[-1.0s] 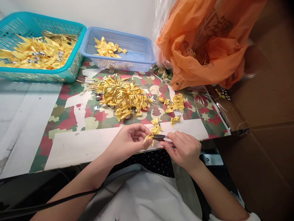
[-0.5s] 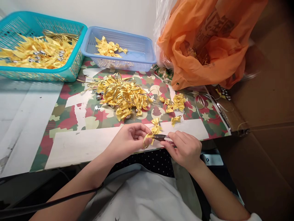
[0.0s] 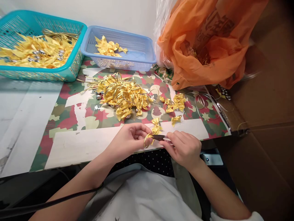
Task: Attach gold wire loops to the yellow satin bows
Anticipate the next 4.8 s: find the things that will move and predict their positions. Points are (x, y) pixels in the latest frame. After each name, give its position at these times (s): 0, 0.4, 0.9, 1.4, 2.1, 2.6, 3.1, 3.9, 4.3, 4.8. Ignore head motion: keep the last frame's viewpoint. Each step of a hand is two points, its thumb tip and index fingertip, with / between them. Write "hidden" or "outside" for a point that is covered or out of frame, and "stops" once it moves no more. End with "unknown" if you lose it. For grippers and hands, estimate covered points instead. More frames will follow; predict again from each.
pink-handled thread snips: (164, 139) (164, 138) (164, 138) (167, 135) (205, 120) (211, 122) stops
bunch of yellow bows with gold loops: (149, 139) (150, 139) (149, 138) (151, 133) (153, 134) (157, 121) (155, 130) (129, 147) (146, 135) (159, 123)
left hand: (156, 141)/(151, 137) (157, 141)/(151, 137) (157, 140)/(150, 136) (157, 138)/(150, 134) (157, 135)/(148, 134) (150, 124)/(150, 128) (153, 129)/(150, 130) (131, 135)/(134, 147) (149, 139)/(150, 137) (166, 128)/(164, 124)
right hand: (161, 139)/(167, 138) (161, 139)/(167, 138) (160, 139)/(167, 139) (166, 136)/(171, 135) (195, 119)/(197, 112) (165, 124)/(161, 112) (160, 129)/(157, 126) (156, 133)/(154, 132) (153, 139)/(150, 140) (182, 116)/(177, 116)

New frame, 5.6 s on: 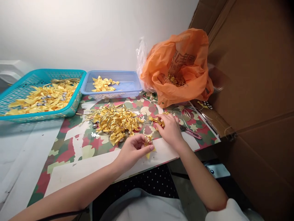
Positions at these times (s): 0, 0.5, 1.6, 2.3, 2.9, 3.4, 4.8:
bunch of yellow bows with gold loops: (149, 145) (151, 145) (148, 142) (150, 142) (151, 141) (150, 139) (151, 141)
yellow satin bow with loop: (167, 122) (167, 122) (167, 122) (165, 129) (161, 143) hidden hidden
left hand: (156, 145)/(148, 146) (151, 139)/(149, 145) (153, 140)/(153, 144) (154, 143)/(155, 144) (159, 149)/(159, 146) (159, 149)/(159, 146) (159, 151)/(156, 148)
right hand: (157, 123)/(155, 118) (157, 123)/(158, 126) (171, 123)/(171, 120) (170, 124)/(167, 125) (159, 136)/(158, 140) (160, 136)/(157, 139) (156, 138)/(157, 140)

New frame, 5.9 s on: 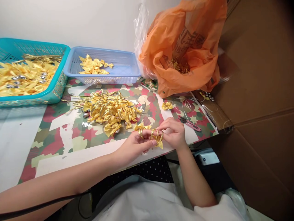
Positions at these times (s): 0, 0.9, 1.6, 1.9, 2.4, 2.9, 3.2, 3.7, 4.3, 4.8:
yellow satin bow with loop: (168, 106) (168, 106) (168, 106) (168, 106) (168, 106) (168, 106) (168, 106) (168, 106) (169, 120) (158, 137)
left hand: (158, 141)/(159, 139) (159, 143)/(159, 143) (157, 140)/(157, 145) (157, 141)/(157, 147) (160, 145)/(164, 148) (159, 144)/(162, 146) (161, 148)/(161, 146) (160, 149)/(160, 151) (157, 139)/(157, 140) (158, 143)/(155, 135)
right hand: (154, 131)/(157, 132) (157, 131)/(157, 133) (157, 130)/(157, 133) (157, 130)/(158, 133) (156, 131)/(157, 133) (157, 131)/(158, 133) (156, 132)/(157, 134) (172, 115)/(173, 111) (171, 112)/(167, 114) (160, 131)/(156, 134)

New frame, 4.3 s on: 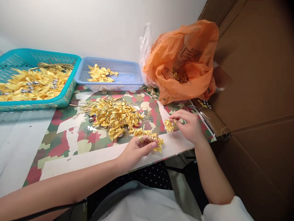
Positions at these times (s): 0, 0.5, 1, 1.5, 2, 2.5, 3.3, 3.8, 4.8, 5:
bunch of yellow bows with gold loops: (151, 138) (151, 138) (150, 142) (154, 151) (152, 153) (154, 158) (153, 139) (152, 143) (152, 140) (152, 140)
yellow satin bow with loop: (170, 125) (160, 141) hidden hidden hidden hidden hidden hidden hidden hidden
gold wire tie: hidden hidden hidden hidden hidden (196, 66) (165, 123) (156, 135) (162, 145) (163, 145)
left hand: (158, 144)/(158, 144) (159, 147)/(157, 140) (162, 147)/(153, 147) (162, 154)/(150, 151) (160, 151)/(150, 152) (157, 155)/(155, 152) (155, 136)/(154, 137) (154, 133)/(151, 140) (156, 139)/(148, 143) (155, 138)/(148, 143)
right hand: (171, 118)/(168, 120) (161, 136)/(158, 138) (158, 141)/(157, 146) (179, 76)/(179, 77) unknown

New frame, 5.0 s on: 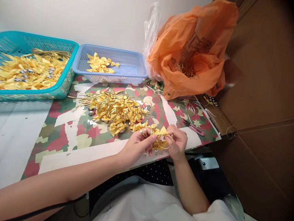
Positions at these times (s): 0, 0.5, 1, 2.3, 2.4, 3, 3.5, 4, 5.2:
bunch of yellow bows with gold loops: (156, 137) (157, 137) (159, 140) (157, 137) (157, 137) (157, 137) (156, 136) (159, 138) (151, 151)
gold wire tie: (167, 142) (168, 141) (178, 141) hidden hidden hidden hidden hidden hidden
left hand: (160, 136)/(151, 140) (158, 134)/(151, 140) (163, 142)/(157, 143) (167, 148)/(161, 139) (168, 149)/(162, 139) (165, 146)/(158, 138) (165, 145)/(158, 140) (165, 143)/(156, 135) (152, 176)/(151, 172)
right hand: (165, 134)/(167, 143) (165, 133)/(168, 143) (172, 136)/(175, 143) (166, 139)/(169, 149) (167, 139)/(168, 149) (164, 138)/(168, 148) (164, 138)/(168, 148) (171, 139)/(177, 150) (151, 148)/(145, 140)

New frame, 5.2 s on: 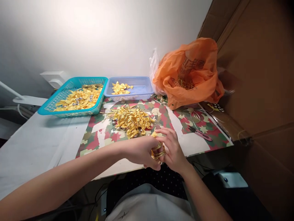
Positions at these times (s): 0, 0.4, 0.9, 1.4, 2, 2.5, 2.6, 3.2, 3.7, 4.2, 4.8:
bunch of yellow bows with gold loops: (158, 149) (158, 147) (167, 136) (169, 133) (170, 133) (169, 131) (168, 127) (163, 117) (160, 119) (163, 117) (163, 118)
left hand: (159, 168)/(159, 165) (161, 153)/(161, 149) (147, 134)/(151, 136) (149, 104)/(151, 103) (145, 112)/(145, 113) (143, 110)/(142, 112) (143, 107)/(144, 109) (110, 111)/(110, 113) (112, 120)/(113, 121) (120, 124)/(120, 125) (141, 126)/(137, 126)
right hand: (159, 148)/(153, 140) (163, 143)/(158, 140) (171, 131)/(166, 131) (175, 129)/(170, 128) (173, 128)/(170, 127) (172, 125)/(169, 125) (173, 122)/(168, 122) (166, 111)/(161, 112) (161, 113)/(158, 114) (165, 110)/(164, 111) (164, 111)/(164, 112)

